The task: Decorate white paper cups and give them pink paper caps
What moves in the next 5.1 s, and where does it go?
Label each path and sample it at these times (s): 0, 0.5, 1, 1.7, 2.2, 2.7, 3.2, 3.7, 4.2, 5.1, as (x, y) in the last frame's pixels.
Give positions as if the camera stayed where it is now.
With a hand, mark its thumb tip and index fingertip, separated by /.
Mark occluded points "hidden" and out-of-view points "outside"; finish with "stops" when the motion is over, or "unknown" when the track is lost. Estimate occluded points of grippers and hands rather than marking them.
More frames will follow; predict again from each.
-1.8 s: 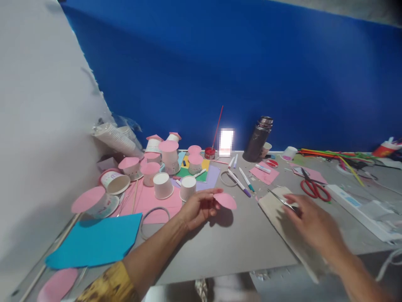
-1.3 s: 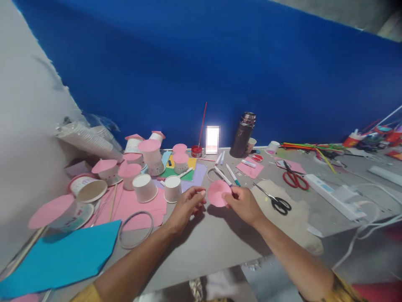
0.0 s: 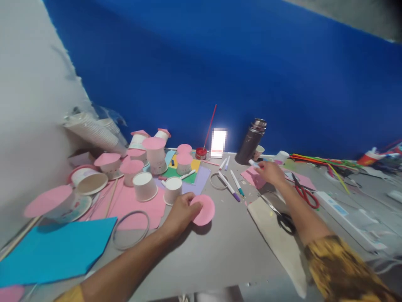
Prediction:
round pink paper cap: (203, 210) (199, 207) (200, 207) (200, 208) (199, 205) (200, 206) (201, 206) (201, 205) (208, 218) (202, 200)
white glue stick: (255, 164) (212, 197) (208, 205) (215, 205) (211, 206) (212, 209) (211, 211) (214, 207) (209, 192) (220, 185)
left hand: (200, 204)/(196, 208) (198, 207)/(204, 198) (200, 209)/(205, 209) (196, 205)/(204, 193) (204, 209)/(205, 199) (200, 211)/(200, 190) (200, 212)/(200, 188) (199, 211)/(198, 188) (211, 219)/(209, 194) (199, 196)/(203, 192)
right hand: (256, 168)/(258, 169) (213, 198)/(210, 196) (207, 202)/(209, 207) (213, 202)/(213, 205) (209, 204)/(209, 205) (207, 208)/(208, 208) (210, 208)/(211, 212) (212, 204)/(213, 207) (208, 201)/(206, 189) (220, 189)/(217, 182)

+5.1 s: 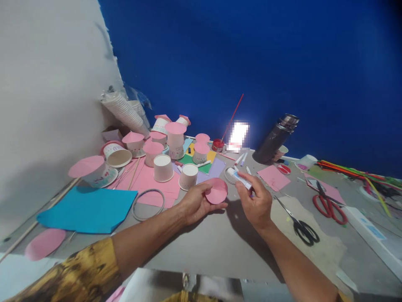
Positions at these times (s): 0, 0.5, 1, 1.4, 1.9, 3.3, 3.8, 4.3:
white glue stick: (239, 178) (223, 194) (225, 193) (222, 195) (233, 186) (265, 165) (267, 173) hidden
left hand: (214, 186)/(219, 182) (212, 175)/(228, 180) (207, 172)/(221, 185) (209, 175)/(223, 181) (216, 188)/(221, 180) (210, 179)/(216, 180) (214, 177)/(218, 185) (210, 174)/(218, 183)
right hand: (238, 182)/(235, 175) (221, 194)/(217, 189) (223, 193)/(220, 188) (222, 196)/(219, 190) (233, 185)/(230, 186) (265, 169)/(262, 164) (268, 175)/(266, 171) (245, 176)/(242, 179)

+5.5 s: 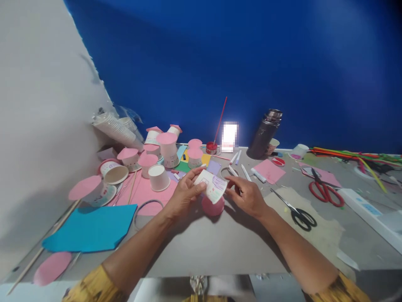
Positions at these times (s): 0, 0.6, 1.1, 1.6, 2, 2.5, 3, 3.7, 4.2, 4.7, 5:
round pink paper cap: (213, 206) (213, 206) (213, 206) (213, 206) (214, 198) (207, 197) (207, 197) (220, 178) (210, 191) stops
white glue stick: (258, 175) (258, 175) (258, 175) (258, 175) (258, 175) (258, 175) (258, 175) (258, 175) (261, 168) (263, 161) (259, 169)
decorated white paper cup: (211, 185) (239, 164) (238, 167) (239, 168) (233, 171) (226, 182) (198, 172) (197, 174) (200, 185) (210, 196) (229, 216)
left hand: (208, 183)/(205, 168) (200, 177)/(201, 174) (189, 169)/(201, 171) (204, 180)/(206, 181) (206, 193)/(206, 196) (210, 183)/(209, 172) (192, 168)/(189, 162) (196, 172)/(189, 163) (201, 178)/(197, 170) (207, 191)/(207, 178) (231, 222)/(235, 206)
right hand: (226, 188)/(223, 181) (239, 172)/(239, 178) (238, 176)/(238, 181) (239, 177)/(239, 182) (235, 178)/(236, 184) (237, 178)/(230, 179) (226, 184)/(224, 180) (221, 179)/(221, 181) (251, 170)/(248, 173) (262, 165)/(262, 165) (255, 162)/(253, 165)

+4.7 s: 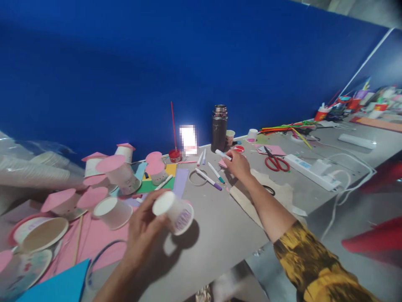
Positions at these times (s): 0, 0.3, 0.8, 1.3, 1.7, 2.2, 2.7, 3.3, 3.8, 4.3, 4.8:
white glue stick: (223, 155) (220, 165) (215, 161) (213, 166) (208, 179) (200, 189) (211, 178) (200, 184) (210, 178) stops
decorated white paper cup: (174, 212) (201, 223) (203, 208) (201, 201) (198, 200) (198, 203) (202, 203) stops
left hand: (167, 211)/(167, 195) (203, 229)/(204, 210) (207, 211)/(207, 191) (205, 203)/(197, 193) (204, 202)/(196, 194) (205, 204)/(199, 195) (205, 205)/(196, 195) (205, 203)/(198, 195) (205, 203)/(197, 193) (204, 201)/(196, 192) (204, 205)/(201, 191)
right hand: (223, 159)/(223, 159) (214, 159)/(215, 162) (217, 150)/(219, 161) (216, 155)/(213, 163) (204, 179)/(206, 183) (196, 189)/(198, 190) (205, 173)/(216, 179) (199, 185)/(199, 185) (206, 182)/(209, 185) (206, 181)/(210, 182) (205, 169)/(208, 177)

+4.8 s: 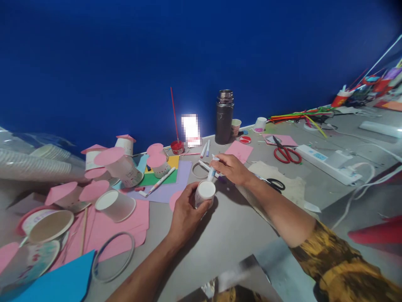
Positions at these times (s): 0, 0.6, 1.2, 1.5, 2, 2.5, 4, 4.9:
white glue stick: (212, 169) (211, 170) (213, 179) (213, 187) (214, 169) (215, 179) (219, 176) (215, 184)
decorated white paper cup: (205, 195) (213, 197) (207, 194) stops
right hand: (210, 161)/(214, 169) (207, 161)/(211, 169) (208, 179)/(210, 180) (207, 190)/(209, 188) (211, 164)/(216, 170) (210, 172)/(216, 178) (213, 171)/(223, 177) (212, 188)/(215, 187)

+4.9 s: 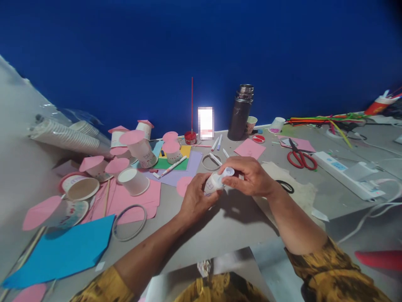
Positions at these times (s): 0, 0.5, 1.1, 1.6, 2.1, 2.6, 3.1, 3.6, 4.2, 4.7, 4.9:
round pink paper cap: (185, 186) (185, 186) (185, 186) (182, 190) (190, 190) (210, 161) (203, 174) (199, 175) (198, 180) (199, 179) (202, 180)
white glue stick: (225, 174) (243, 144) (236, 158) stops
decorated white paper cup: (214, 185) (183, 169) (166, 218) (165, 218) (164, 206) (201, 185) (200, 188) (200, 190) (202, 191) stops
left hand: (218, 191)/(216, 178) (185, 168)/(182, 158) (163, 225)/(156, 210) (162, 224)/(155, 210) (164, 212)/(156, 199) (202, 194)/(202, 173) (190, 176)/(192, 178) (193, 175)/(190, 180) (190, 180)/(187, 184) (190, 180)/(184, 171) (203, 197)/(203, 168)
right hand: (222, 178)/(224, 178) (247, 148)/(247, 144) (197, 185)/(195, 173) (180, 203)/(178, 183) (188, 201)/(182, 179) (204, 156)/(200, 152) (195, 161)/(195, 161) (195, 160)/(195, 163) (198, 163)/(193, 165) (214, 191)/(209, 174) (209, 200)/(205, 184)

